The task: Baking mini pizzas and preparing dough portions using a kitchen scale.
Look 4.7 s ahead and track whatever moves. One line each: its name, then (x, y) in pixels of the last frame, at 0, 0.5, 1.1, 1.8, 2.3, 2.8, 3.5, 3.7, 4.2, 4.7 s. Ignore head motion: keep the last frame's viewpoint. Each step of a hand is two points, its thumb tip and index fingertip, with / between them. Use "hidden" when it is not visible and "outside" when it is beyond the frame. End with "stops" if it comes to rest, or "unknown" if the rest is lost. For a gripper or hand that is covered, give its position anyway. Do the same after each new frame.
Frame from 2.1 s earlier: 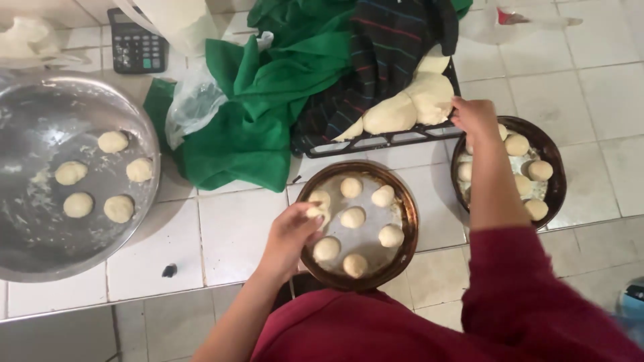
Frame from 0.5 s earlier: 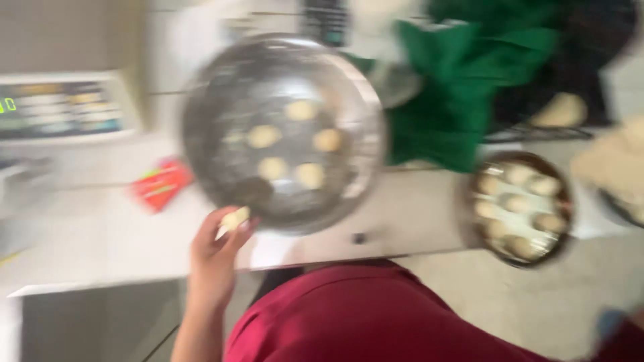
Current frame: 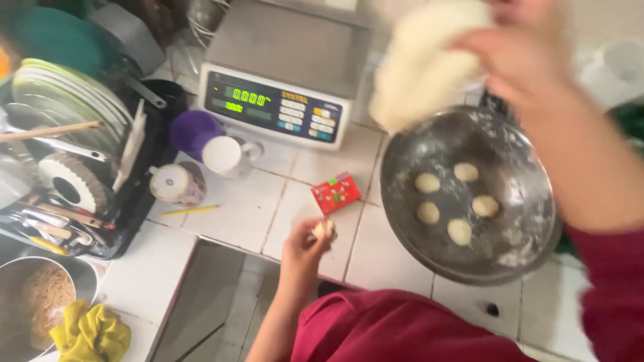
large lump of dough: (428, 60) (305, 19) (305, 19) (305, 19) (301, 11) outside (337, 220) (341, 254) (345, 260) (363, 259)
small dough portion: (324, 230) (298, 213) (369, 178) (407, 195) (435, 187) (392, 76) (312, 45) stops
left hand: (328, 229)/(327, 219) (309, 215)/(308, 209) (379, 192)/(373, 176) (409, 206)/(394, 187) (331, 43)/(328, 3) outside (319, 206)/(320, 195) (320, 243)/(317, 233) (341, 271)/(306, 243) (331, 260)/(325, 251)
right hand: (460, 43)/(474, 3) (361, 84)/(379, 54) (469, 222)/(468, 215) (404, 220)/(409, 188) (431, 205)/(433, 188) (385, 99)/(388, 78) (357, 204)/(340, 202) (347, 244)/(344, 234) (370, 261)/(376, 242) (324, 278)/(325, 245)

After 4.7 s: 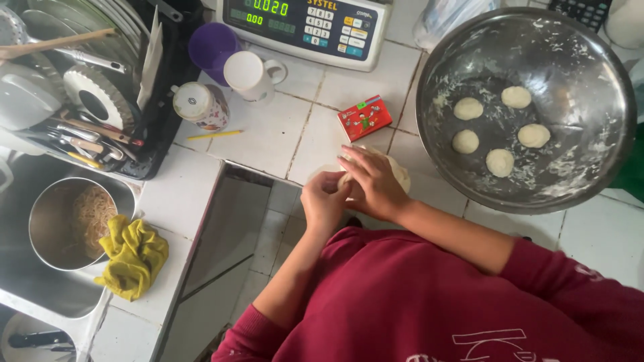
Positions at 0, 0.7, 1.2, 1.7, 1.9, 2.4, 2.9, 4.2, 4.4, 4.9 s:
large lump of dough: (380, 177) (383, 177) (366, 170) (360, 171) (361, 172) (360, 173) (377, 175) (361, 167) stops
left hand: (348, 182)/(342, 173) (361, 180)/(350, 177) (332, 71)/(323, 61) outside (341, 146)/(336, 128) (345, 177)/(346, 167) (345, 168)/(341, 165) outside (339, 128)/(334, 111) (340, 164)/(334, 158)
right hand: (340, 197)/(340, 164) (350, 181)/(360, 184) (356, 181)/(357, 159) (371, 179)/(373, 164) (376, 172)/(379, 160) (363, 168)/(364, 155) (337, 173)/(339, 166) (388, 170)/(397, 149) (384, 164)/(388, 151) (366, 165)/(367, 156)

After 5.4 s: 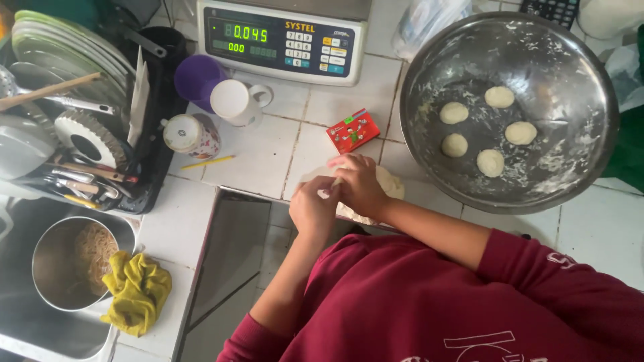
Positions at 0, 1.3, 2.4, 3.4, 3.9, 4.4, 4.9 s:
large lump of dough: (372, 193) (359, 164) (349, 177) outside outside stops
small dough portion: outside outside outside outside (417, 77) hidden hidden
left hand: (339, 186)/(335, 183) outside (340, 177)/(326, 149) outside (361, 50)/(367, 39) (329, 121)/(396, 92) (358, 150)/(455, 126)
right hand: (331, 191)/(334, 179) (375, 160)/(378, 141) (363, 186)/(362, 166) outside (414, 89)/(413, 63) (381, 145)/(364, 122) (416, 213)/(410, 191)

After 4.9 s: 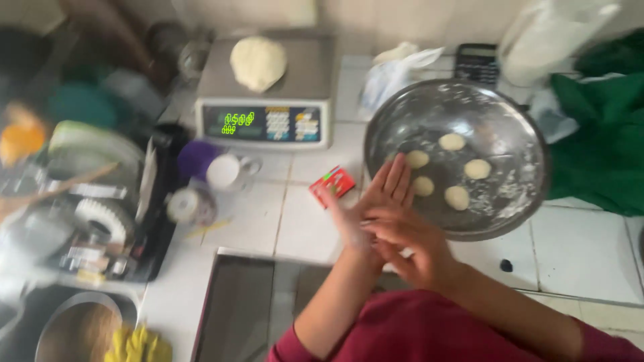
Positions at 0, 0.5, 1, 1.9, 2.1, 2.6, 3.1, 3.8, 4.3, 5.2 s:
left hand: (332, 191)/(409, 164) (549, 211)/outside outside outside outside outside outside outside outside outside
right hand: (384, 236)/(376, 218) (582, 288)/(590, 272) outside outside outside outside outside outside outside outside

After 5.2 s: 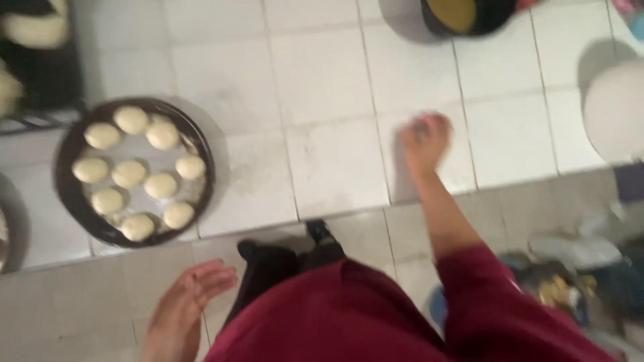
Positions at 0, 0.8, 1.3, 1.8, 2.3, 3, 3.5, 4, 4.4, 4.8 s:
small dough portion: hidden (415, 147) (435, 130) (383, 89) (380, 111) (352, 120) outside outside outside outside
left hand: (188, 275)/(216, 263) (152, 286)/(212, 264) (122, 294)/(210, 261) (91, 270)/(177, 230) (86, 259)/(170, 222) (143, 274)/(171, 249) outside outside outside outside
right hand: (404, 134)/(412, 130) (404, 134)/(410, 130) (422, 121)/(428, 117) (373, 89)/(379, 86) (369, 104)/(375, 99) (338, 136)/(342, 101) outside outside outside outside

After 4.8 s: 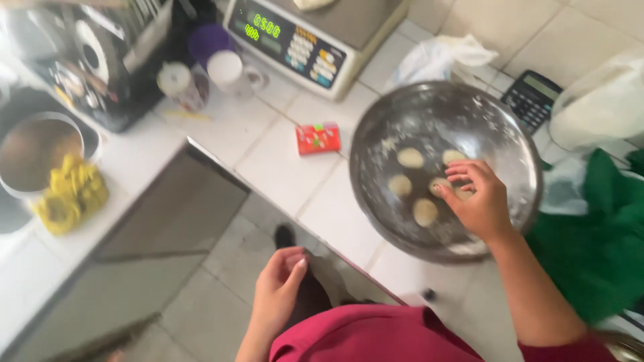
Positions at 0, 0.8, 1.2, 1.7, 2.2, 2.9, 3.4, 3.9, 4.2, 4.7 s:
left hand: (302, 263)/(302, 252) (259, 2)/outside outside outside outside outside outside outside outside (265, 85)/(270, 84)
right hand: (439, 185)/(449, 167) outside outside outside outside outside outside outside (340, 4)/(342, 1) (259, 79)/(261, 66)

